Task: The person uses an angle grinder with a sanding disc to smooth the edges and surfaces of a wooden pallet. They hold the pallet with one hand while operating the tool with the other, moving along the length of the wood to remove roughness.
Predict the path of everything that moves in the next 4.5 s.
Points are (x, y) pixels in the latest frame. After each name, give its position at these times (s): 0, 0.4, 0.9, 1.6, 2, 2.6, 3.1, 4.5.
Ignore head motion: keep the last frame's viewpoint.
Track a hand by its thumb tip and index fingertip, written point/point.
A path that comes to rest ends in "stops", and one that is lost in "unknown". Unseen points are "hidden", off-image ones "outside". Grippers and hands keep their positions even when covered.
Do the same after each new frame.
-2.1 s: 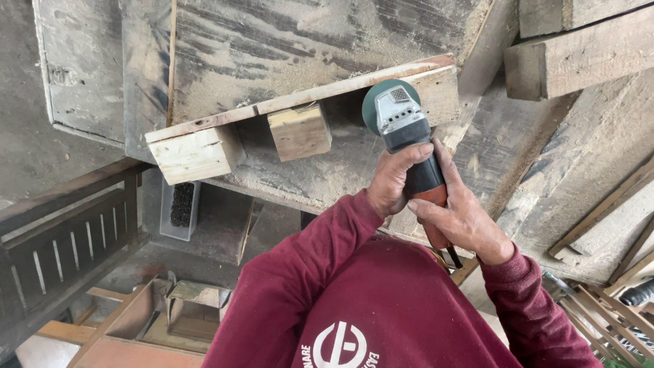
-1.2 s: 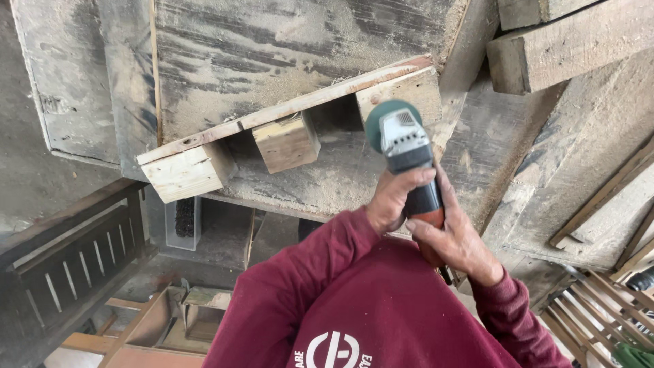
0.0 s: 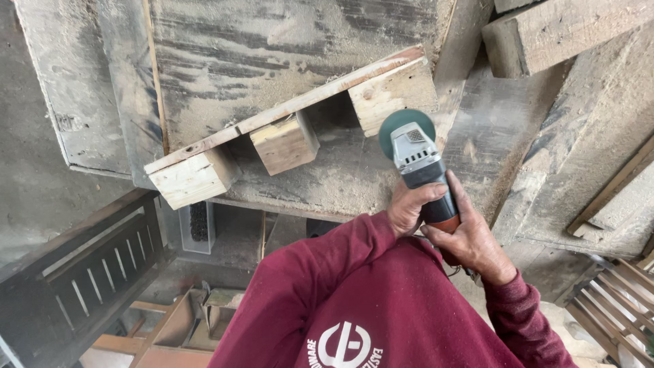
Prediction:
orange and black angle grinder with green sanding disc: (425, 178) (466, 160) (399, 183) (456, 157) (462, 155) (418, 127) (413, 116) (434, 121)
left hand: (441, 189)/(442, 175) (483, 174)/(485, 161) (414, 190)/(414, 173) (472, 168)/(473, 154) (480, 165)/(480, 153) (432, 130)/(433, 122) (428, 126)/(429, 121) (456, 119)/(457, 102)
right hand: (424, 232)/(451, 169) (454, 216)/(497, 158) (405, 232)/(425, 170) (450, 208)/(482, 147) (449, 215)/(490, 158) (415, 184)/(447, 130) (411, 182)/(442, 127) (428, 176)/(466, 112)

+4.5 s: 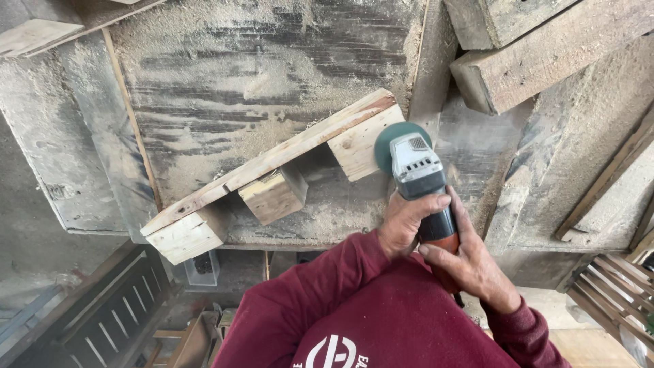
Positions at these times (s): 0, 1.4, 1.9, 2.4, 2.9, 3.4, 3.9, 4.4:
orange and black angle grinder with green sanding disc: (424, 190) (422, 203) (437, 197) (440, 206) (435, 216) (433, 120) (413, 120) (377, 142)
left hand: (444, 195)/(444, 171) (440, 205)/(438, 190) (455, 211)/(453, 195) (460, 219)/(458, 204) (458, 227)/(454, 211) (451, 124)/(451, 111) (432, 123)/(433, 112) (389, 148)/(391, 130)
right hand: (423, 244)/(454, 176) (419, 256)/(447, 191) (436, 258)/(463, 197) (438, 263)/(464, 202) (430, 269)/(460, 204) (435, 182)/(458, 106) (423, 180)/(437, 104) (391, 200)/(400, 125)

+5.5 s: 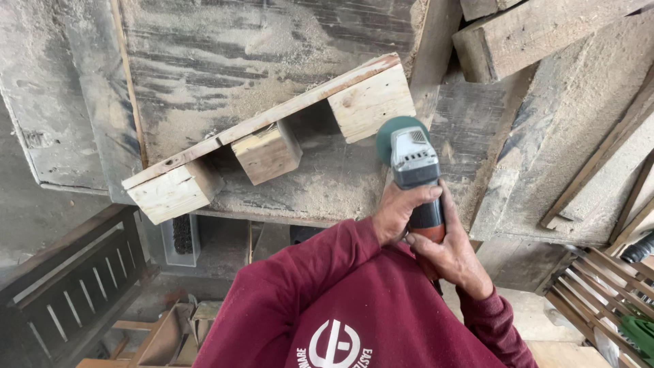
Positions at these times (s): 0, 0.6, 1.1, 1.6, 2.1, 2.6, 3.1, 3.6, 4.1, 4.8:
orange and black angle grinder with green sanding disc: (418, 183) (394, 192) (356, 209) (292, 188) (289, 196) (299, 192) (297, 201) (315, 212) (310, 210) (316, 214)
wooden pallet plank with three blocks: (265, 139) (265, 139) (265, 139) (265, 139) (265, 139) (265, 139) (265, 139) (242, 113) (228, 101) (202, 88)
left hand: (437, 189)/(434, 176) (410, 202)/(410, 186) (364, 241)/(373, 213) (290, 285)/(267, 212) (274, 266)/(259, 252) (273, 266)/(268, 249) (253, 282)/(255, 233) (223, 136)/(207, 97) (222, 124)/(177, 78) (191, 117)/(158, 24)
right hand: (411, 235)/(444, 178) (390, 245)/(420, 185) (328, 247)/(361, 205) (275, 219)/(299, 182) (274, 212)/(297, 180) (287, 206)/(293, 190) (278, 220)/(299, 198) (292, 230)/(317, 205) (286, 224)/(312, 196) (295, 230)/(319, 205)

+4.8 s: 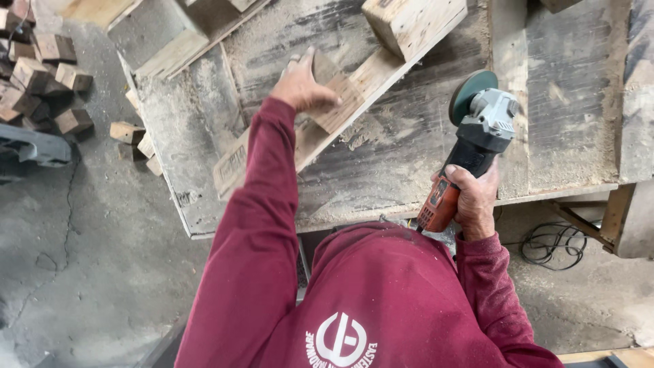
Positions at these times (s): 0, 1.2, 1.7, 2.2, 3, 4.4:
orange and black angle grinder with green sanding disc: (473, 149) (567, 257) (614, 288) (600, 292) (569, 284) (537, 301)
wooden pallet plank with three blocks: (332, 97) (434, 112) (485, 114) (486, 130) (501, 169) (503, 148)
left hand: (336, 106)/(305, 47) (427, 137)/(491, 105) (510, 207)/(557, 187) (480, 223)/(541, 201) (505, 334)/(544, 315) (513, 245)/(574, 212)
right hand: (456, 169)/(472, 144) (540, 268)/(563, 245) (592, 300)/(608, 275) (585, 306)/(591, 277) (561, 294)/(553, 272) (536, 313)/(520, 291)

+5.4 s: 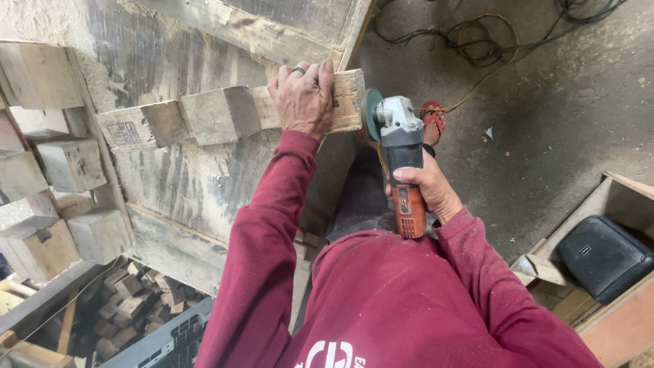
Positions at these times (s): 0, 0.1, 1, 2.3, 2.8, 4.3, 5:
orange and black angle grinder with green sanding disc: (404, 155) (404, 154) (403, 144) (400, 134) (400, 138) (398, 131) (402, 148)
left hand: (329, 64)/(326, 67) (329, 64)/(326, 70) (328, 69)/(326, 73) (329, 73)/(325, 79) (329, 73)/(324, 80) (329, 75)/(323, 81) (334, 72)/(329, 77)
right hand: (399, 171)/(394, 159) (398, 173)/(390, 162) (396, 158)/(392, 147) (396, 146)/(390, 139) (396, 144)/(392, 138) (392, 142)/(388, 132) (400, 160)/(393, 146)

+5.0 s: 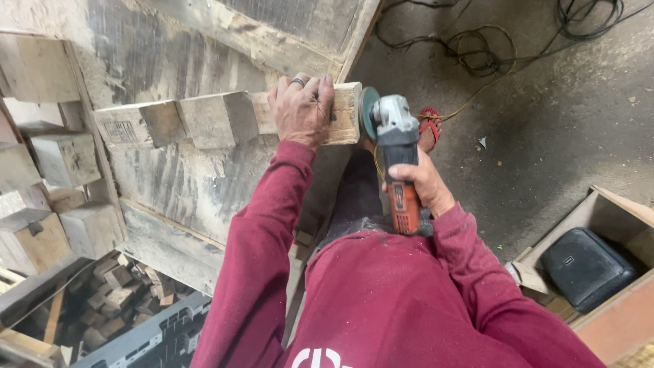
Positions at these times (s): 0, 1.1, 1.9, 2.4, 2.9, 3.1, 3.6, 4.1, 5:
orange and black angle grinder with green sanding disc: (399, 153) (401, 159) (399, 149) (397, 144) (399, 142) (399, 156) (398, 172) (398, 168) (396, 160)
right hand: (397, 166)/(389, 151) (399, 173)/(391, 158) (396, 161)/(393, 152) (395, 157)/(389, 150) (397, 153)/(393, 143) (397, 170)/(393, 157) (395, 188)/(386, 175) (394, 180)/(390, 170) (394, 174)/(391, 164)

